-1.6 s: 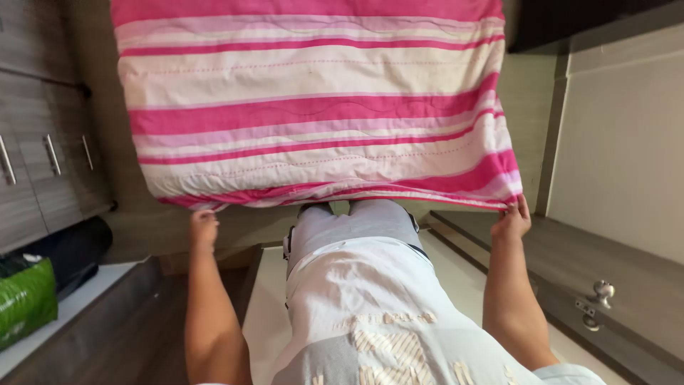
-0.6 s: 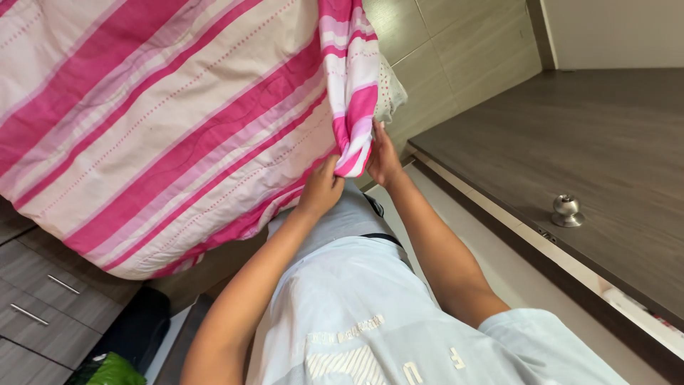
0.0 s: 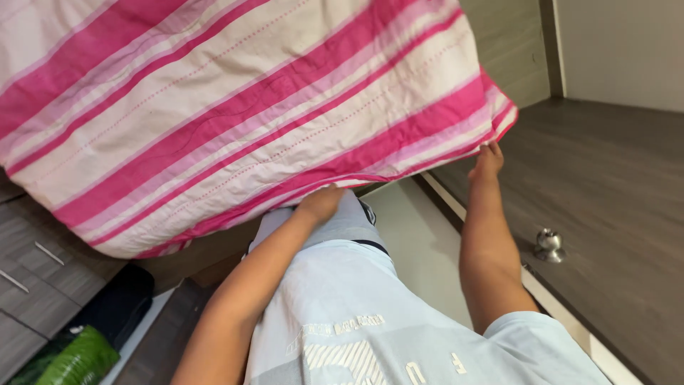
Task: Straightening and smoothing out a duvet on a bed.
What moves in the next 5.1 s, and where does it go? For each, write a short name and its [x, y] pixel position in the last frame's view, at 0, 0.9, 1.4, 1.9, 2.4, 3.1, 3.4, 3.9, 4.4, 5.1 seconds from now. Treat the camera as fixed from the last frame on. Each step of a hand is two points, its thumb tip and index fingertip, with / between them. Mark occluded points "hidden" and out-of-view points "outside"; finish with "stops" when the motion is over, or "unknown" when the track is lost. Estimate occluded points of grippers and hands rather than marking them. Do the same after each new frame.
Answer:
pink and white striped duvet: [230, 107] [209, 104] outside stops
left hand: [336, 199]/[343, 191] [261, 266]/[259, 266] [254, 254]/[255, 253] [232, 269]/[233, 266] [203, 288]/[209, 285] [162, 307]/[162, 307] [132, 299]/[130, 300] [149, 273]/[148, 271] [148, 317]/[149, 319] [97, 350]/[105, 344]
right hand: [481, 143]/[490, 134] [349, 162]/[347, 158] [363, 155]/[362, 153] [294, 200]/[293, 194] [263, 186]/[264, 183] [199, 243]/[202, 236] [203, 239]/[207, 237] [248, 217]/[251, 206] [208, 226]/[213, 226] [155, 281]/[159, 281]

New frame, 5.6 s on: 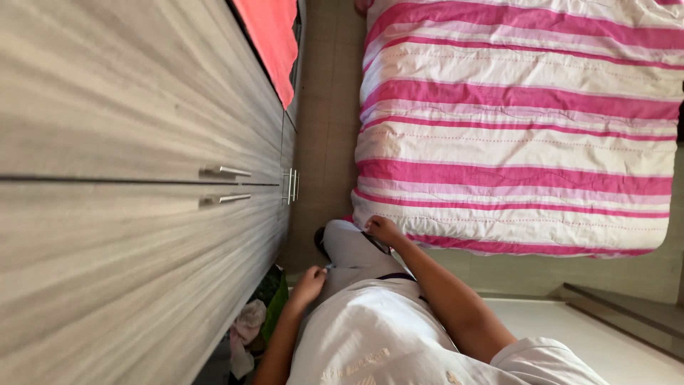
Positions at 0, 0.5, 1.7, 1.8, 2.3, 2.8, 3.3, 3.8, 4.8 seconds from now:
pink and white striped duvet: [524, 112] [524, 112] [524, 112] [524, 112] [524, 112] [524, 112] outside outside outside
left hand: [325, 268]/[324, 274] [334, 193]/[334, 196] outside outside outside outside outside outside outside
right hand: [370, 224]/[367, 225] [397, 228]/[395, 231] [396, 78]/[394, 82] [398, 63]/[396, 67] [424, 9]/[419, 13] outside outside outside outside

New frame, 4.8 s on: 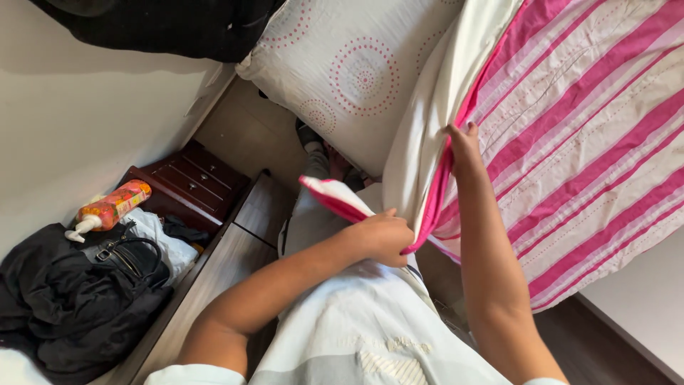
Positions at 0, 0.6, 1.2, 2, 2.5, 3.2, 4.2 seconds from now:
pink and white striped duvet: [566, 144] [532, 124] [490, 66] [458, 106] [449, 114] [491, 117] [491, 117]
left hand: [399, 261]/[395, 252] [317, 159]/[305, 159] [239, 92]/[231, 93] [260, 75]/[252, 78] [262, 75]/[245, 74] [253, 164]/[245, 169] [327, 177]/[324, 172]
right hand: [447, 131]/[461, 121] [445, 34]/[456, 34] unknown

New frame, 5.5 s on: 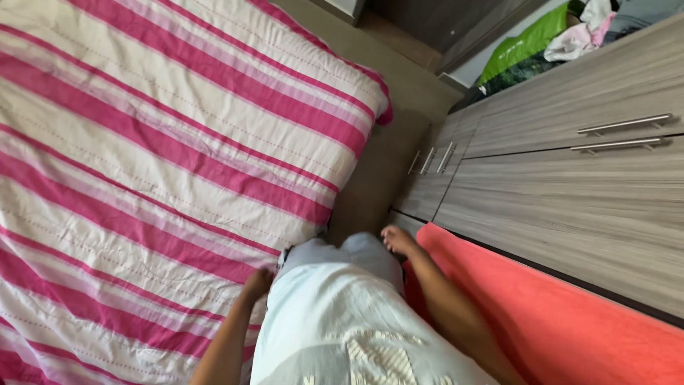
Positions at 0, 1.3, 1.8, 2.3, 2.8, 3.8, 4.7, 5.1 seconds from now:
left hand: [274, 271]/[272, 275] [371, 157]/[371, 164] [358, 81]/[356, 90] [413, 62]/[414, 71] [393, 60]/[399, 65] outside outside outside
right hand: [384, 232]/[381, 235] [421, 35]/[417, 42] outside/[446, 1] outside outside outside outside outside

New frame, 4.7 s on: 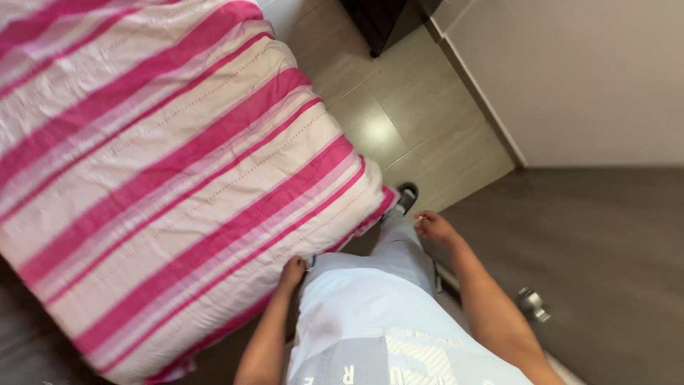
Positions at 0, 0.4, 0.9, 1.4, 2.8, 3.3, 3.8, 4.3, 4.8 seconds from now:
pink and white striped duvet: [166, 171] [166, 171] [166, 171] [166, 171] [149, 46] outside outside outside [147, 9]
left hand: [302, 261]/[301, 264] [361, 248]/[361, 254] [397, 201]/[394, 205] [337, 134]/[337, 140] outside outside outside outside outside
right hand: [418, 224]/[414, 226] [482, 176]/[478, 183] [428, 78]/[424, 83] [357, 17]/[347, 14] outside outside outside outside outside

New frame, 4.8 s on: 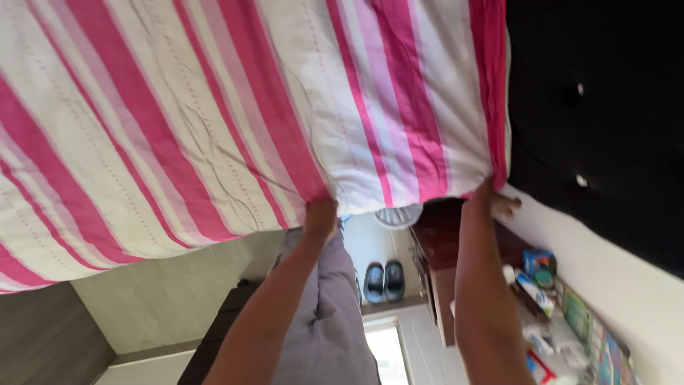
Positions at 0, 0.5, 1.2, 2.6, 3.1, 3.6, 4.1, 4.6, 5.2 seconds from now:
pink and white striped duvet: [235, 118] [231, 122] [205, 126] [193, 53] stops
left hand: [332, 212]/[332, 206] [315, 205]/[316, 205] [271, 229]/[255, 207] [166, 350]/[174, 342] [137, 375]/[144, 366] [67, 380]/[77, 374] outside outside outside
right hand: [492, 182]/[512, 189] [459, 135]/[462, 148] [410, 164]/[423, 134] [302, 259]/[308, 254] [229, 262]/[238, 254] [78, 260]/[83, 246] [6, 288]/[19, 277] outside outside

